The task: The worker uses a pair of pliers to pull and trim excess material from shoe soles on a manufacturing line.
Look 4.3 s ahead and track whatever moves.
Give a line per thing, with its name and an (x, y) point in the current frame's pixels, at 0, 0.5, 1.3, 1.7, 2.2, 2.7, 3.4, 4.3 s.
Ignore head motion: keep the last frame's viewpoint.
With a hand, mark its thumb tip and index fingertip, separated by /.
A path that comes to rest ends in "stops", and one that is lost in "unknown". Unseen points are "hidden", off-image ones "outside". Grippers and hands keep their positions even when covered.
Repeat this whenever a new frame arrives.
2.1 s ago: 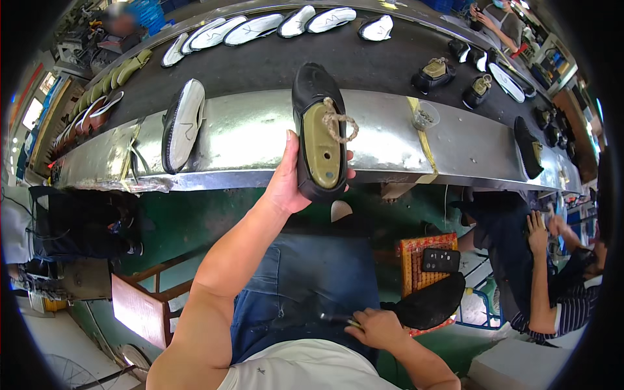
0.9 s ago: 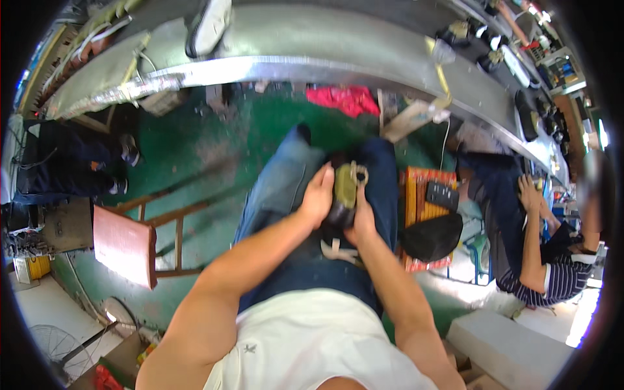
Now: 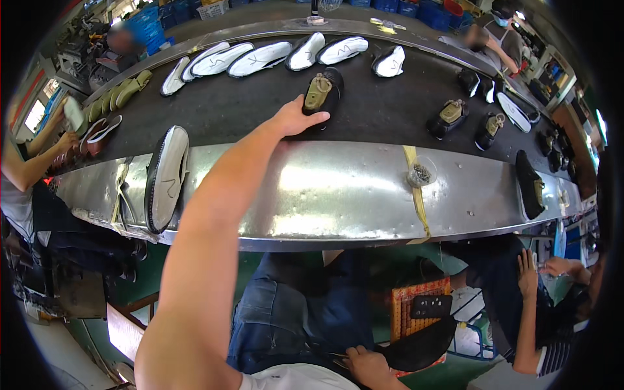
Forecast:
black shoe on olive last: (322, 97) (333, 114) stops
black shoe on olive last: (167, 179) (164, 186) (277, 359) (280, 365) (280, 359) (289, 355) (319, 343) (314, 343)
metal lasting pliers: (341, 359) (345, 345) (338, 347) (325, 346) (319, 328) (316, 317) (364, 327) (330, 330)
left hand: (323, 114)/(304, 100) (180, 142)/(168, 141) (272, 332)/(280, 309) (277, 341)/(282, 317) (277, 337)/(282, 318) (286, 333)/(285, 312) (297, 360)/(297, 327) (299, 336)/(300, 319)
right hand: (342, 370)/(351, 358) (353, 350)/(349, 344) (321, 384)/(319, 374) (305, 377)/(301, 373) (311, 359)/(317, 349) (303, 355)/(317, 349) (348, 360)/(354, 357) (332, 359)/(341, 351)

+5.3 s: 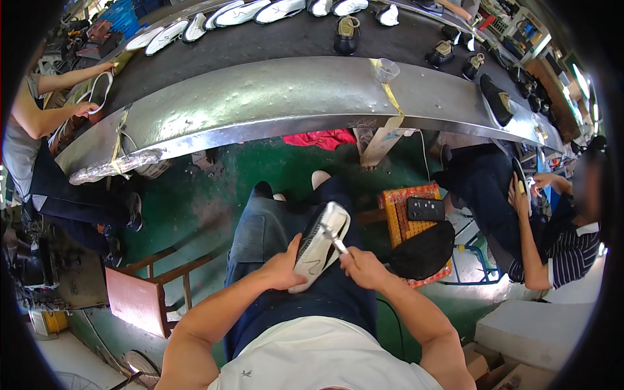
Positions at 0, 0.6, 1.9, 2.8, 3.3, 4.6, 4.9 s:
black shoe on olive last: (319, 247) (320, 244) (315, 246) (317, 250) (321, 250) (301, 157) (290, 95)
metal lasting pliers: (336, 241) (360, 251) (334, 251) (332, 267) (338, 277) (434, 115) (422, 88)
left hand: (308, 278)/(298, 238) (320, 238)/(304, 213) (315, 229)/(309, 219) (324, 236)/(311, 227) (322, 256)/(305, 230) (262, 164)/(297, 165) (256, 96)/(293, 103)
right hand: (340, 262)/(345, 266) (356, 271)/(354, 263) (337, 262)/(330, 267) (345, 280)/(352, 271) (347, 296)/(357, 296) (436, 129)/(446, 135) (425, 78)/(432, 74)

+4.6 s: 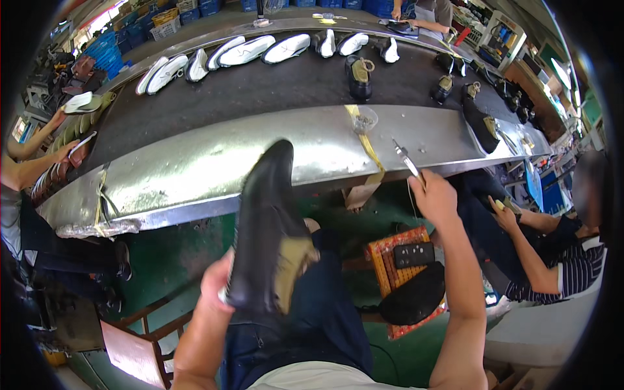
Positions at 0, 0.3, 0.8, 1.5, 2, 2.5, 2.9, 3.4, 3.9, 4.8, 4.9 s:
black shoe on olive last: (359, 77) (359, 77) (367, 69) (225, 168) (225, 198) (304, 136) (361, 66) (371, 79) stops
black shoe on olive last: (267, 234) (250, 168) (274, 82) (282, 89) stops
metal lasting pliers: (409, 164) (395, 132) (395, 132) (395, 132) (395, 132) (395, 132) (395, 132) (395, 132) (399, 142) (308, 287) (308, 290)
black shoe with white sole: (247, 51) (247, 51) (247, 51) (247, 51) (247, 51) (247, 51) (247, 51) (263, 49) (256, 65) (178, 192) (176, 200)
black shoe with white sole: (225, 52) (225, 52) (225, 52) (225, 52) (225, 52) (225, 52) (225, 52) (242, 46) (235, 60) (144, 174) (144, 174)
left hand: (227, 250)/(264, 241) (214, 175)/(254, 176) (274, 90)/(257, 81) (213, 169)/(241, 138) (227, 167)/(256, 178) (226, 125)/(225, 116) (232, 88)/(223, 83) (261, 57)/(243, 55) (255, 73)/(235, 80) (206, 161)/(199, 138) (205, 166)/(200, 141)
right hand: (411, 180)/(423, 183) (398, 120)/(405, 114) (362, 84)/(381, 82) (252, 230)/(243, 115) (234, 249)/(261, 168) (352, 151)/(347, 129) (352, 75)/(373, 63) (409, 152)/(420, 137) (412, 156)/(421, 145) (306, 312)/(309, 306) (308, 316)/(312, 309)

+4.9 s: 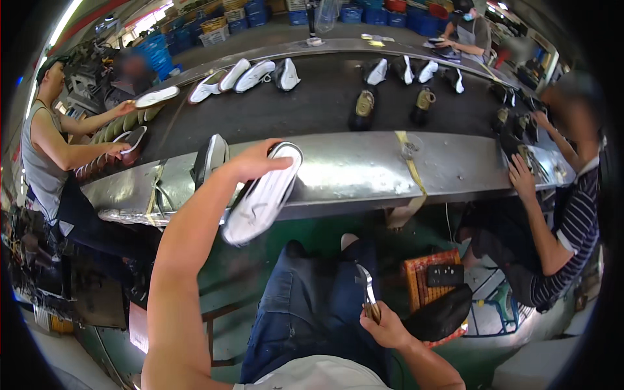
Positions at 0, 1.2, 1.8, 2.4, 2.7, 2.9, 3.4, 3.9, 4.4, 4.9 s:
metal lasting pliers: (369, 292) (337, 307) (340, 305) (345, 314) (337, 301) (345, 294) (388, 304) (361, 330) (355, 331) (361, 309)
black shoe with white sole: (263, 193) (293, 324) (302, 323) (303, 323) (304, 322) (312, 320) (350, 320) (355, 318) (347, 310) (347, 309)
left hand: (290, 167)/(283, 143) (306, 299)/(304, 280) (308, 297)/(308, 277) (309, 296)/(307, 277) (307, 306)/(298, 277) (310, 323)/(299, 300) (336, 330)/(340, 295) (337, 338)/(333, 306) (326, 306)/(329, 300) (339, 315)/(337, 297)
right hand: (363, 316)/(366, 310) (340, 322)/(346, 315) (343, 321)/(349, 318) (355, 334)/(358, 330) (339, 322)/(348, 315) (336, 318)/(349, 311) (380, 329)/(386, 323) (380, 341)/(380, 331) (365, 345)/(368, 335) (375, 324)/(378, 315)

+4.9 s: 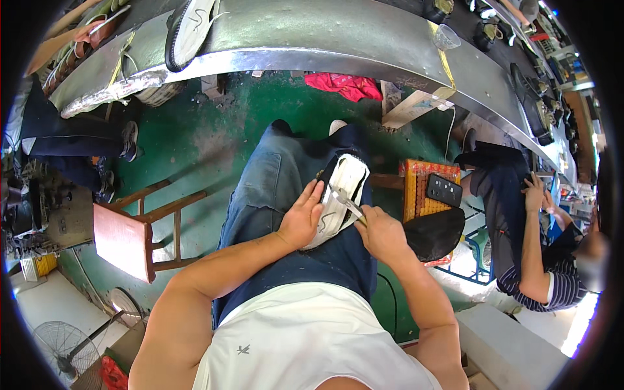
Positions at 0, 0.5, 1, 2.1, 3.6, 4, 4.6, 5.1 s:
metal lasting pliers: (348, 204) (357, 195) (356, 217) (345, 183) (377, 223) (357, 213) (347, 202) (368, 208)
black shoe with white sole: (336, 199) (340, 201) (336, 201) (305, 227) (324, 202) (336, 208) (329, 203) (330, 203)
left hand: (321, 207)/(320, 184) (325, 218)/(335, 192) (324, 222)/(313, 186) (257, 245)/(284, 231) (317, 204)/(316, 184) (320, 204)/(313, 210) (327, 192)/(319, 173) (328, 197)/(339, 175)
right hand: (362, 226)/(367, 215) (360, 206)/(367, 205) (357, 237)/(363, 235) (366, 176)/(352, 164) (374, 246)/(373, 243) (363, 235)/(366, 234) (353, 225)/(357, 214) (369, 216)/(360, 224)

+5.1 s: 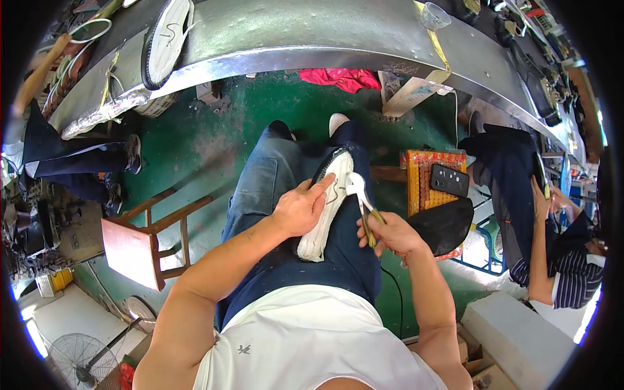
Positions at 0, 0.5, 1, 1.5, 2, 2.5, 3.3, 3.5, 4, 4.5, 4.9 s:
metal lasting pliers: (365, 207) (338, 185) (338, 239) (325, 234) (350, 251) (346, 183) (360, 188) (365, 181) (360, 193) (334, 220) (322, 207)
black shoe with white sole: (325, 205) (324, 207) (325, 208) (319, 207) (330, 208) (326, 207) outside stops
black shoe with white sole: (168, 42) (168, 42) (168, 42) (168, 42) (168, 42) (168, 42) (168, 42) (168, 42) (169, 69) (287, 210) (293, 214)
left hand: (323, 198)/(332, 175) (325, 200)/(306, 173) (328, 200)/(327, 178) (322, 198)/(319, 179) (321, 233)/(307, 199) (318, 237)/(303, 196) outside outside (166, 25)/(175, 26) (282, 204)/(280, 147) (283, 185)/(283, 152)
right hand: (366, 216)/(359, 223) (346, 205)/(353, 215) (353, 258)/(360, 247) (338, 253)/(349, 241) (360, 268)/(365, 263) (353, 197)/(353, 209) (369, 193)/(354, 208) (374, 185)/(359, 202) (369, 197)/(354, 212) (335, 250)/(335, 240) (324, 234)/(319, 232)

